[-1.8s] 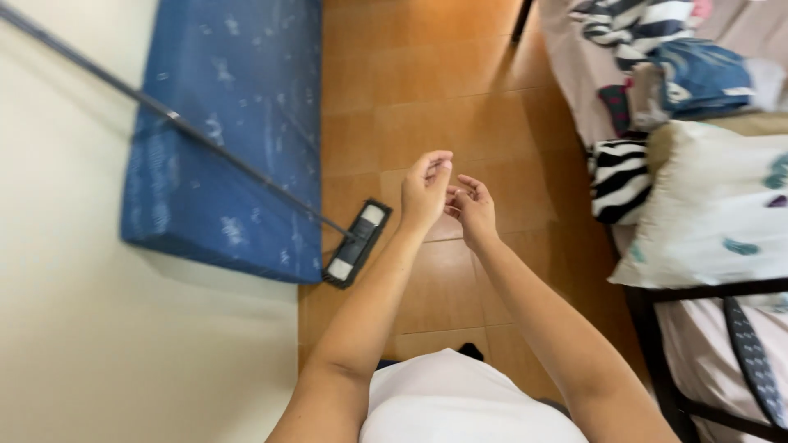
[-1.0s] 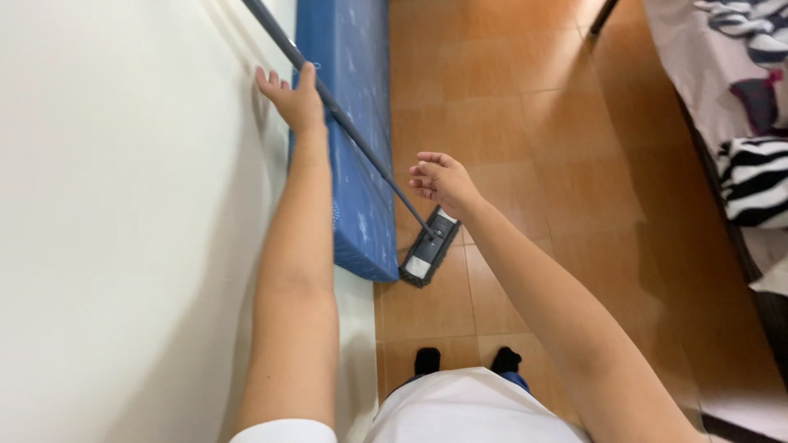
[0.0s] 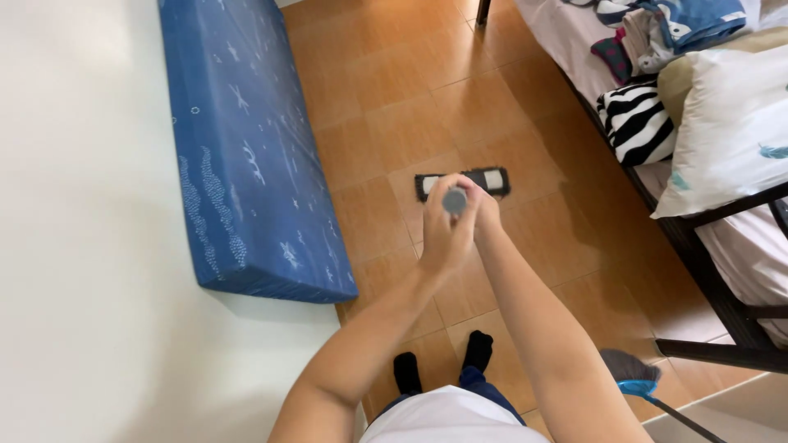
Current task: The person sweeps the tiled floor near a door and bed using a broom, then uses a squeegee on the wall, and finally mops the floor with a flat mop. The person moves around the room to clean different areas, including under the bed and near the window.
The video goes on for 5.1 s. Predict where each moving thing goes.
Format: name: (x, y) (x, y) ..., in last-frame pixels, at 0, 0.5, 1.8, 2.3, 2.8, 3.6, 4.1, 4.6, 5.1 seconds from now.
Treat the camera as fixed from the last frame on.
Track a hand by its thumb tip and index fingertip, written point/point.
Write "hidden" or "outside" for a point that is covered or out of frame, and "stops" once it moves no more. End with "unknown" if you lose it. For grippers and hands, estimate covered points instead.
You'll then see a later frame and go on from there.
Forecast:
flat mop with gray handle: (457, 194) (520, 195) (450, 27) outside outside outside outside outside outside
left hand: (476, 188)/(468, 189) (641, 266)/(614, 256) (478, 40)/(474, 46) outside outside outside outside outside outside
right hand: (468, 179)/(456, 182) (531, 210)/(517, 214) (466, 58)/(455, 64) (464, 18)/(457, 27) (458, 25)/(465, 27) outside outside outside (407, 12)/(409, 3)

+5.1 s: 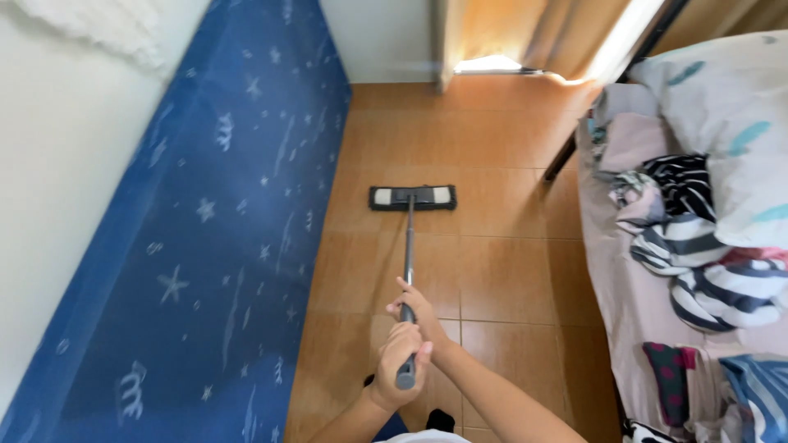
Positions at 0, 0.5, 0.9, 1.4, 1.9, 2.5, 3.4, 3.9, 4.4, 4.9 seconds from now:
flat mop with gray handle: (409, 251) (360, 174) (359, 137) (362, 152) (367, 184) (410, 140) (429, 63) (476, 38) outside outside
left hand: (431, 340)/(423, 351) (360, 242)/(354, 247) (355, 192)/(348, 197) (344, 202)/(336, 204) (344, 241)/(338, 240) (378, 193)/(375, 190) (378, 75)/(386, 66) (418, 50)/(429, 46) outside outside
right hand: (391, 308)/(396, 301) (355, 234)/(352, 228) (350, 198)/(355, 189) (345, 193)/(353, 199) (375, 231)/(381, 219) (397, 185)/(389, 187) (411, 94)/(407, 97) (448, 73)/(446, 78) (429, 5)/(438, 2) outside

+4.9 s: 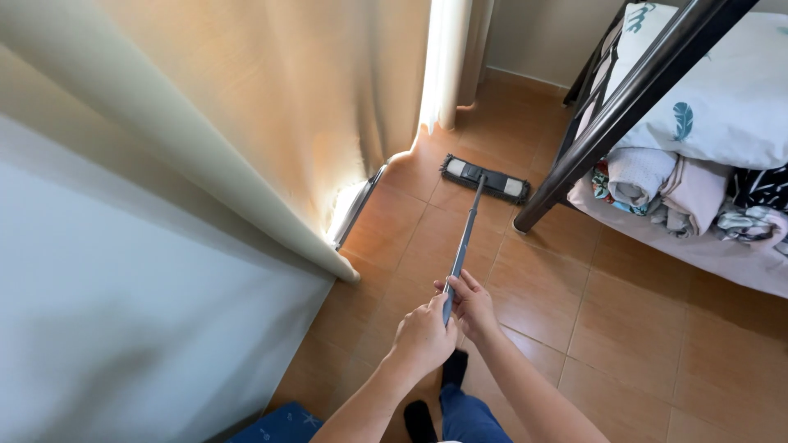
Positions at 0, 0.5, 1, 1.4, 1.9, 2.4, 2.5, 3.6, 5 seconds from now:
flat mop with gray handle: (467, 234) (484, 122) (512, 59) (505, 62) (465, 96) (453, 163) (452, 182) (477, 290) outside
left hand: (452, 321)/(444, 297) (471, 191)/(464, 181) (504, 111)/(498, 106) (487, 117)/(480, 112) (445, 163)/(441, 154) (427, 246)/(418, 231) (425, 265)/(415, 247) (497, 364)/(493, 375) outside
right hand: (453, 279)/(450, 273) (473, 174)/(467, 171) (506, 109)/(499, 112) (488, 117)/(479, 121) (447, 161)/(439, 167) (433, 232)/(426, 236) (432, 253)/(425, 253) (455, 343)/(460, 320) outside

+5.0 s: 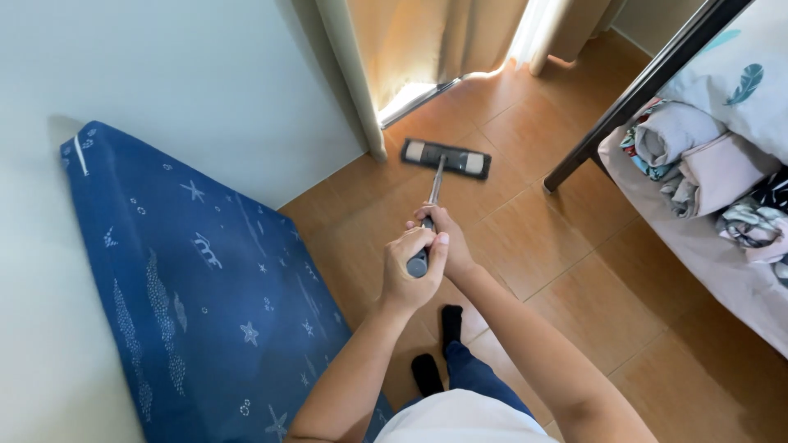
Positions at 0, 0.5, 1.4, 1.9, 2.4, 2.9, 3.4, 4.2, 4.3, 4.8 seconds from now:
flat mop with gray handle: (435, 192) (424, 294) (409, 372) (347, 429) (295, 265) (266, 300) outside outside outside outside
left hand: (440, 238)/(434, 251) (477, 398)/(458, 422) outside outside (320, 338)/(320, 348) (287, 385)/(289, 395) outside outside outside outside
right hand: (413, 233)/(419, 218) (418, 321)/(416, 306) (402, 395)/(410, 357) outside (333, 330)/(318, 295) (298, 360)/(291, 333) outside outside outside outside

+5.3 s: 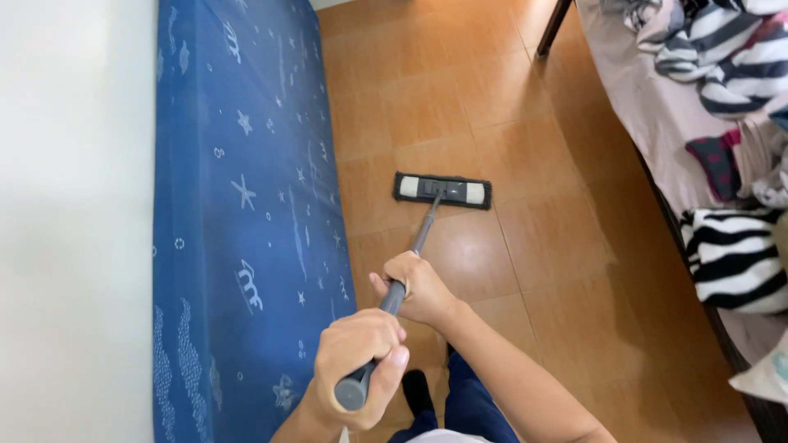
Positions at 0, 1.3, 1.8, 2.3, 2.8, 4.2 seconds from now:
flat mop with gray handle: (425, 228) (556, 200) (595, 261) (589, 255) (609, 216) (509, 80)
left hand: (401, 343)/(390, 359) (609, 322)/(601, 326) (600, 415)/(574, 417) (541, 358)/(528, 363) (577, 301)/(575, 296) (469, 120)/(464, 117)
right hand: (371, 277)/(397, 288) (528, 256)/(540, 258) (526, 306)/(544, 314) (516, 286)/(524, 295) (553, 287)/(556, 258) (458, 133)/(470, 119)

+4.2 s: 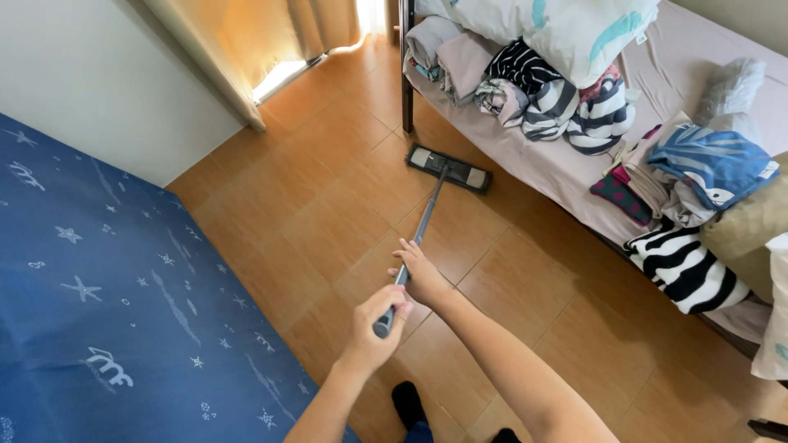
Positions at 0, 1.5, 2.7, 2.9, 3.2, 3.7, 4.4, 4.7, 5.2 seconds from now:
flat mop with gray handle: (427, 214) (645, 353) outside outside outside outside outside outside outside
left hand: (412, 306)/(405, 306) outside outside outside outside outside outside outside outside
right hand: (394, 272)/(399, 251) (562, 368)/(573, 379) outside outside outside outside outside outside outside

